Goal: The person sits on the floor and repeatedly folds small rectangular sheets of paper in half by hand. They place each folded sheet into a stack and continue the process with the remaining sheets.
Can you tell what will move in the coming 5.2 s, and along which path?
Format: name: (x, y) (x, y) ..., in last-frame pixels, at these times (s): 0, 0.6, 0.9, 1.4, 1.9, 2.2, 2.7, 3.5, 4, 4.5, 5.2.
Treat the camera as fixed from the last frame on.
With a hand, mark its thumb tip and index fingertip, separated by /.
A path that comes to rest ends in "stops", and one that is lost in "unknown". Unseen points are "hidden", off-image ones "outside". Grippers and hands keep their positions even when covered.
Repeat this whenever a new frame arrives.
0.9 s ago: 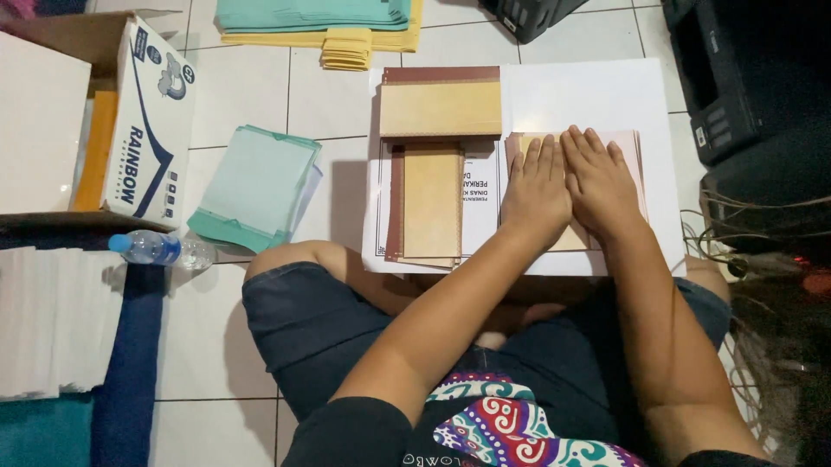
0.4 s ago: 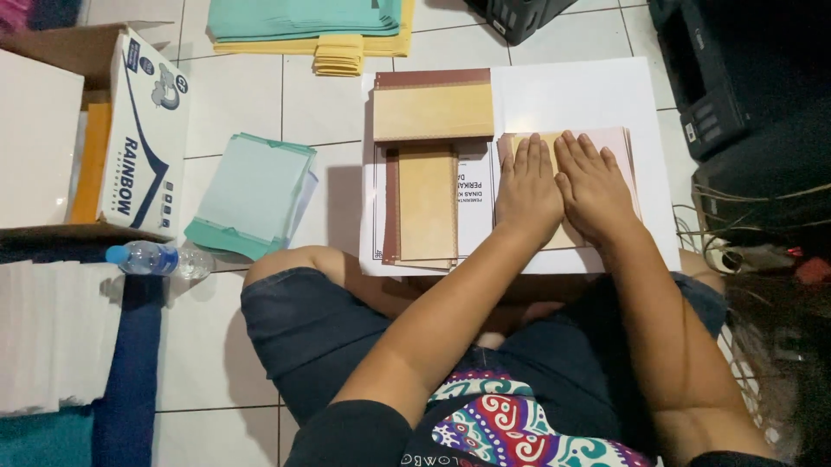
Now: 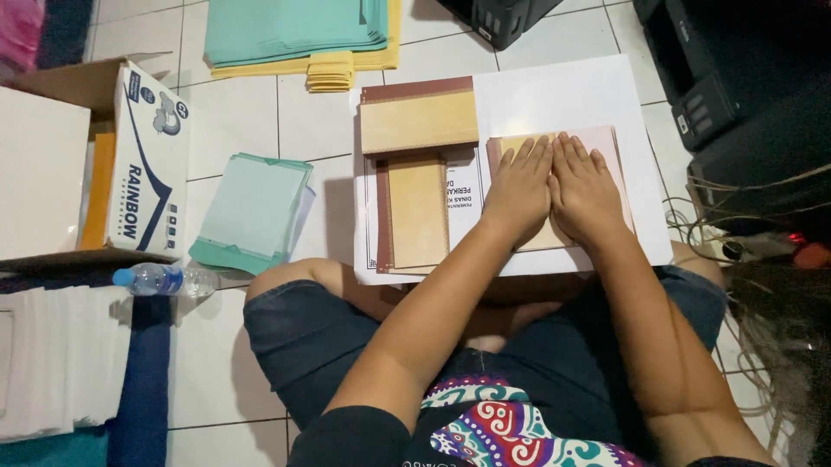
yellow and pink paper sheet with brown border: (530, 192) (526, 187) (523, 189) (520, 190) (525, 194) (521, 204) (453, 213) (408, 213) stops
yellow and pink paper sheet with brown border: (601, 149) (601, 149) (601, 149) (601, 149) (601, 149) (601, 149) (601, 149) (577, 177) (566, 181) stops
pink paper sheet: hidden hidden hidden hidden hidden hidden hidden hidden hidden (575, 165) (605, 164)
left hand: (545, 180)/(551, 147) (555, 174)/(564, 143) (552, 159)/(561, 133) (548, 158)/(558, 135) (547, 179)/(560, 145) (559, 270)/(556, 197) (464, 254)/(488, 225) (565, 197)/(558, 160) (568, 205)/(559, 164) (566, 184)/(556, 185) (565, 185)/(546, 195)
right hand: (547, 178)/(552, 144) (553, 220)/(560, 183) (558, 211)/(557, 175) (559, 238)/(552, 200) (565, 188)/(560, 156) (574, 186)/(552, 165) (565, 191)/(555, 163) (566, 196)/(559, 168) (604, 201)/(623, 188) (569, 218)/(571, 183) (618, 197)/(630, 169)

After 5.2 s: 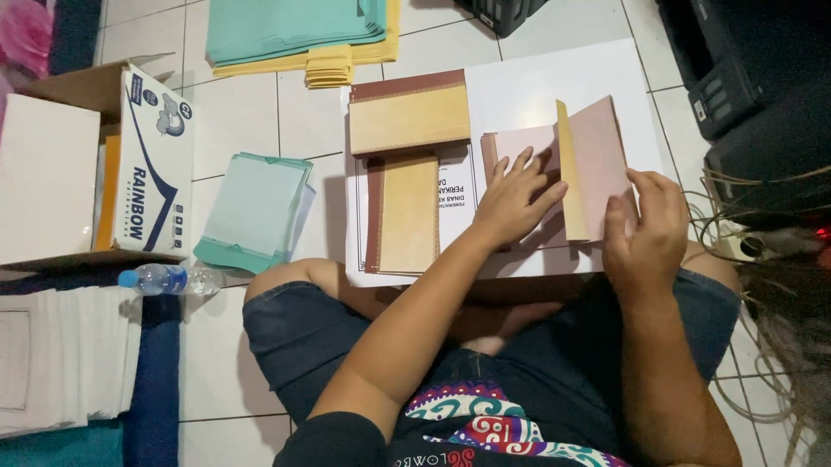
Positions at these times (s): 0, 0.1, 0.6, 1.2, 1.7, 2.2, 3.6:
yellow and pink paper sheet with brown border: (556, 182) (554, 184) (515, 193) (499, 200) (502, 197) (511, 196) (535, 194)
pink paper sheet: (595, 173) (578, 163) stops
left hand: (564, 188)/(547, 196) (554, 186)/(545, 204) (530, 193)/(536, 158) (542, 192)/(529, 151) (540, 191)/(531, 151) (543, 181)/(531, 143) (537, 163)/(538, 125)
right hand: (618, 202)/(631, 173) (609, 202)/(615, 180) (564, 218)/(554, 193) (562, 205)/(544, 165) (554, 188)/(543, 150) (564, 201)/(559, 162) (556, 169)/(545, 134)

